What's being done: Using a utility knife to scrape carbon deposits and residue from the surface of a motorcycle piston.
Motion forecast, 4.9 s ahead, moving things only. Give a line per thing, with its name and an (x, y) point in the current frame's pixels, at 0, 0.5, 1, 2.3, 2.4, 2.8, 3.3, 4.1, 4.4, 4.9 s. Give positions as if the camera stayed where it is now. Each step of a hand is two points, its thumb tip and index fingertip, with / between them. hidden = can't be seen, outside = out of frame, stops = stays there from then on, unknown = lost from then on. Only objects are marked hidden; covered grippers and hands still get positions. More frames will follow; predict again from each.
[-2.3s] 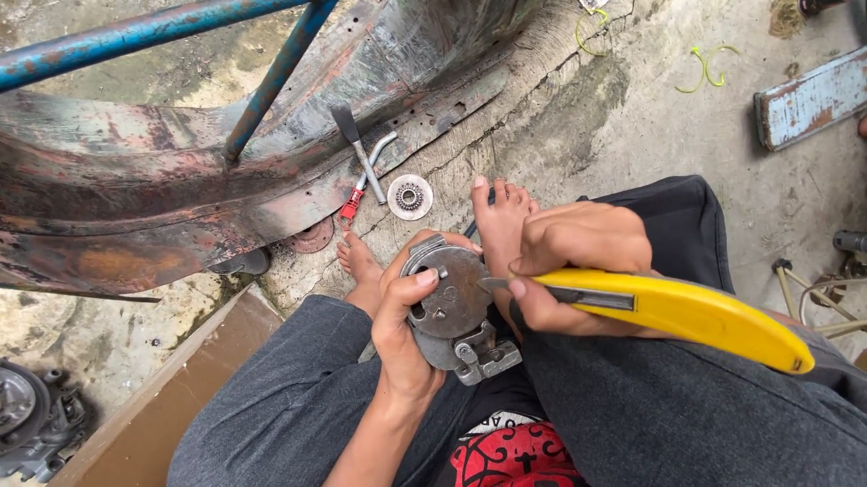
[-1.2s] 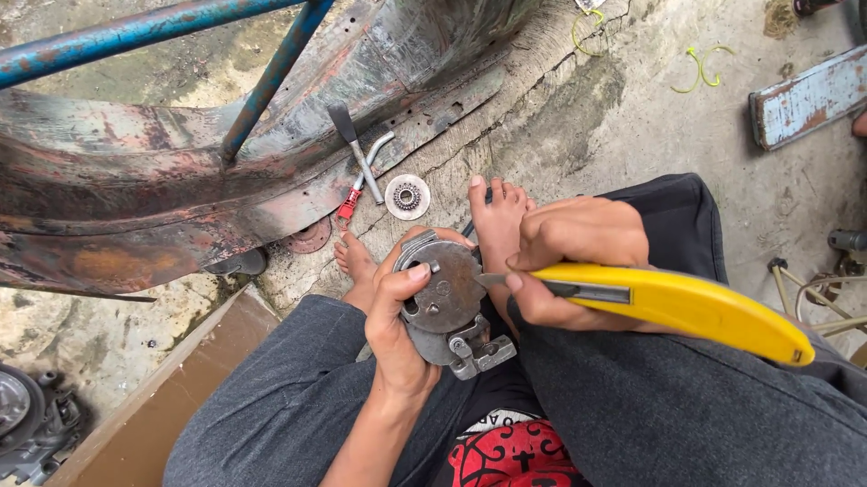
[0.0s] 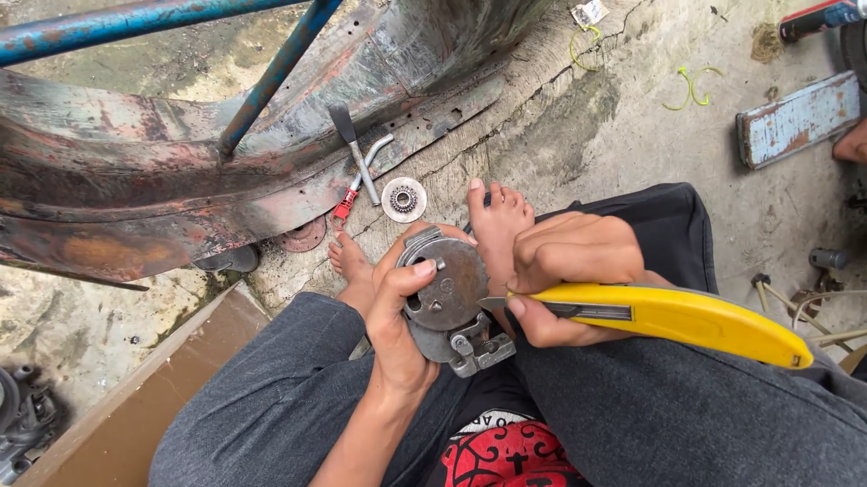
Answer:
yellow utility knife: (657, 313) (658, 307) (657, 293) (650, 305) (650, 297) (648, 289) (653, 305) (648, 297) (648, 288) (650, 304)
right hand: (505, 290)/(534, 307) (509, 291)/(530, 300) (513, 263)/(540, 280) (502, 283)/(523, 295) (512, 273)/(530, 282) (509, 261)/(530, 272) (509, 280)/(540, 294) (503, 273)/(528, 289) (508, 258)/(533, 268) (503, 279)/(529, 293)

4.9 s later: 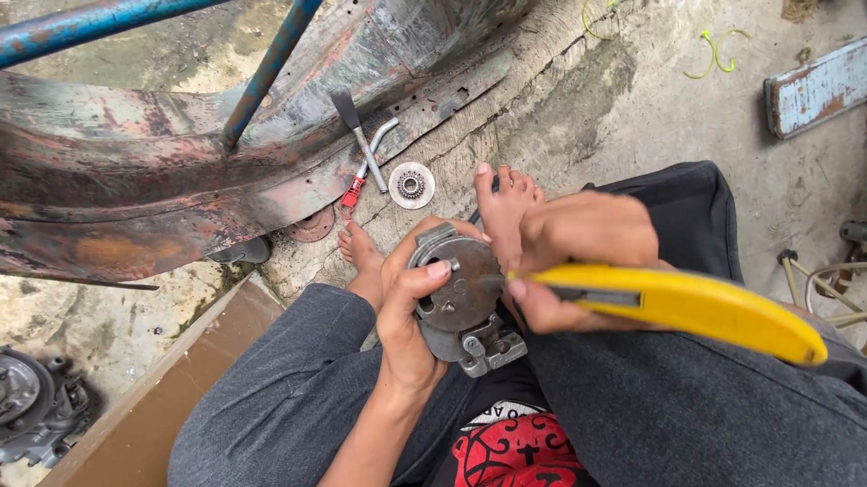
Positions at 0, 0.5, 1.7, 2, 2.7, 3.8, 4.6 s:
yellow utility knife: (665, 299) (662, 307) (667, 280) (667, 290) stops
left hand: (445, 274)/(480, 239) (453, 277)/(488, 242) (451, 271)/(483, 237) (451, 273)/(486, 239) (448, 274)/(486, 242) (435, 269)/(471, 231) (429, 263)/(466, 230)
right hand: (510, 274)/(538, 288) (499, 284)/(527, 295) (519, 244)/(551, 260) (515, 266)/(546, 277) (521, 280)/(548, 280) (521, 284)/(545, 285) (513, 285)/(534, 280)

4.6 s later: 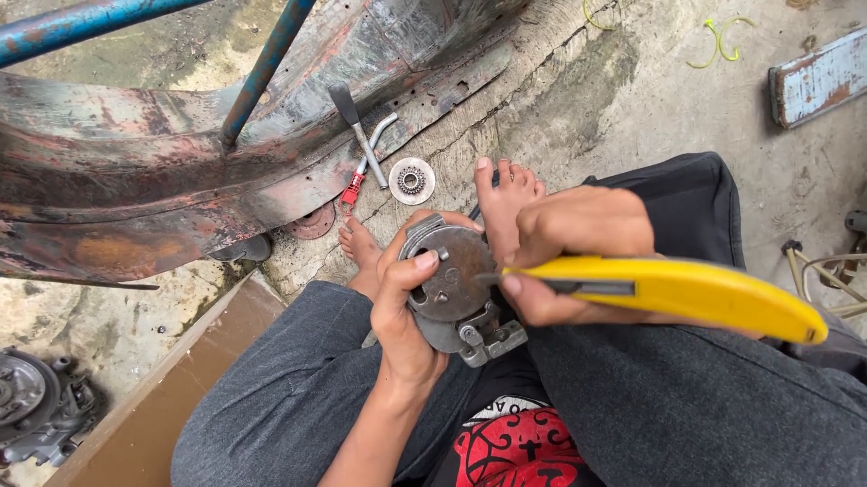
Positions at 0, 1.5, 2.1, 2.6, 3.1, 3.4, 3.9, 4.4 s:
yellow utility knife: (660, 287) (685, 255) (686, 257) (690, 271) (692, 279) (687, 280) (692, 268) (688, 286)
round grey metal engine part with toothed plate: (454, 288) (483, 320) (481, 318) (482, 316) (476, 316) (478, 313) stops
left hand: (424, 262)/(462, 227) (454, 281)/(516, 260) (456, 293)/(512, 267) (470, 286)/(511, 266) (468, 286)/(504, 269) (472, 283)/(503, 263) stops
right hand: (510, 282)/(530, 277) (553, 264)/(568, 240) (551, 269)/(570, 245) (547, 278)/(579, 271) (551, 287)/(577, 282) (548, 292)/(569, 287) (556, 260)/(584, 252) (552, 293)/(560, 288)

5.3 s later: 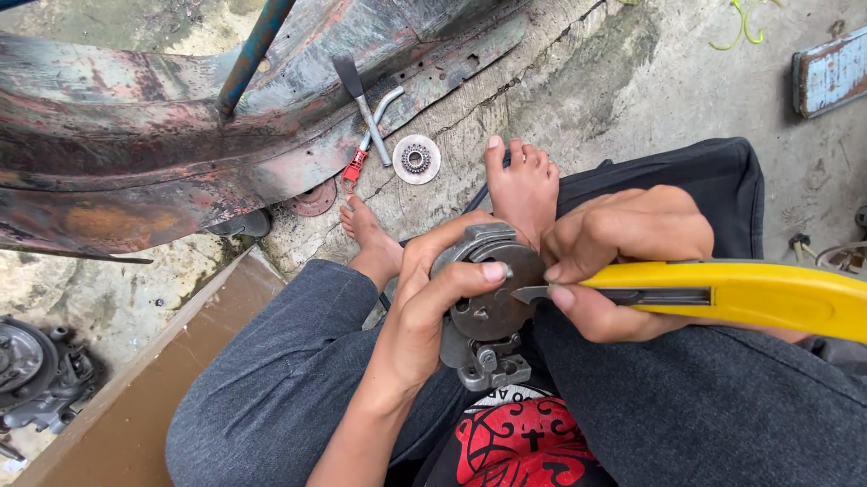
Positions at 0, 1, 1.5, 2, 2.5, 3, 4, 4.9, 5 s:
yellow utility knife: (710, 289) (714, 269) (708, 283) (709, 273) (715, 265) (715, 257) (720, 225) (710, 214) (703, 200)
round grey metal engine part with toothed plate: (492, 307) (487, 303) (488, 299) (488, 299) (488, 298) (489, 297) (500, 332) (495, 329) (493, 329)
left hand: (485, 273)/(516, 250) (479, 268)/(516, 254) (482, 266)/(516, 252) (479, 265)/(519, 251) (479, 262)/(516, 248) (477, 261)/(516, 249) (483, 307)/(561, 282) (472, 300)/(553, 266) (468, 301)/(551, 262)
right hand: (558, 289)/(576, 287) (557, 264)/(594, 264) (555, 283)/(572, 274) (552, 273)/(577, 267) (556, 250)/(588, 249) (560, 234)/(596, 231) (592, 223)/(605, 206) (586, 233)/(595, 204) (589, 235)/(598, 200)

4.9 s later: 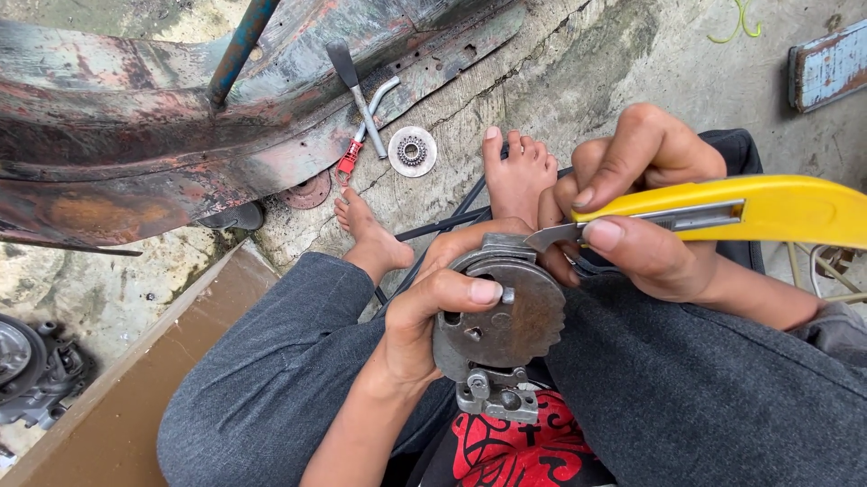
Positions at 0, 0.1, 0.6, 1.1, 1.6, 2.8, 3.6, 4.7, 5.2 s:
yellow utility knife: (725, 208) (718, 194) (693, 177) (689, 180) (697, 188) (744, 261) (744, 251) stops
round grey metal engine part with toothed plate: (499, 325) (497, 324) (495, 319) (494, 316) (496, 315) (503, 310) (497, 304) (503, 304) (504, 302)
left hand: (476, 294)/(559, 261) (472, 296)/(556, 257) (468, 286)/(549, 256) (466, 285)/(545, 248) (472, 286)/(550, 248) (512, 306)/(535, 266) (501, 294)/(532, 257) (511, 297)/(537, 259) (511, 293)/(535, 251)
right hand: (595, 227)/(604, 198) (598, 229)/(607, 194) (593, 220)/(593, 186) (587, 218)/(589, 186) (590, 224)/(596, 188) (589, 265)/(595, 261) (590, 256)/(613, 255) (589, 255)/(618, 262) (591, 255)/(622, 257)

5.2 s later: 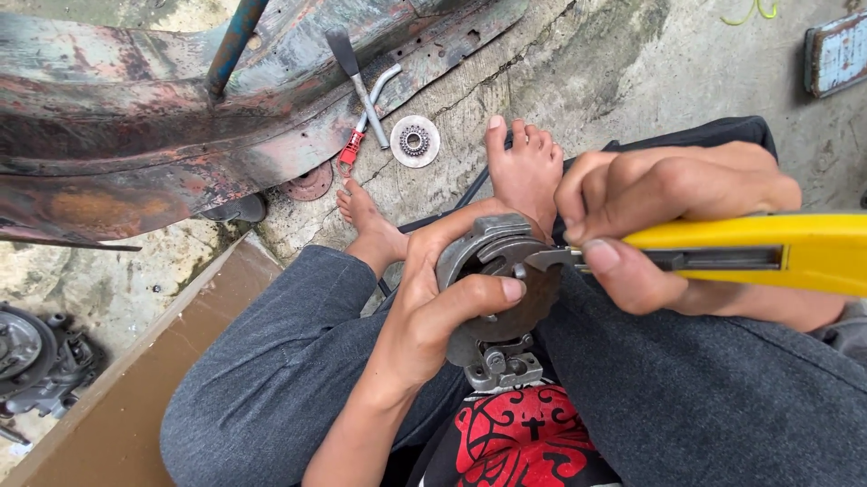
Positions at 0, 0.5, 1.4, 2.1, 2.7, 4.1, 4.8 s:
yellow utility knife: (749, 249) (764, 228) (741, 259) (747, 245) (716, 265) (693, 294) (712, 277)
round grey metal engine part with toothed plate: (499, 300) (504, 308) (495, 302) (495, 306) (482, 266) stops
left hand: (504, 291)/(530, 247) (508, 306)/(539, 252) (500, 294)/(533, 254) (485, 299)/(534, 252) (430, 241)/(487, 197) (443, 246)/(494, 211) (447, 233)/(491, 214)
right hand: (587, 251)/(619, 253) (605, 214)/(632, 225) (581, 262)/(599, 254) (611, 263)/(621, 238) (569, 257)/(598, 224) (525, 258)/(544, 273) (529, 240)/(542, 246)

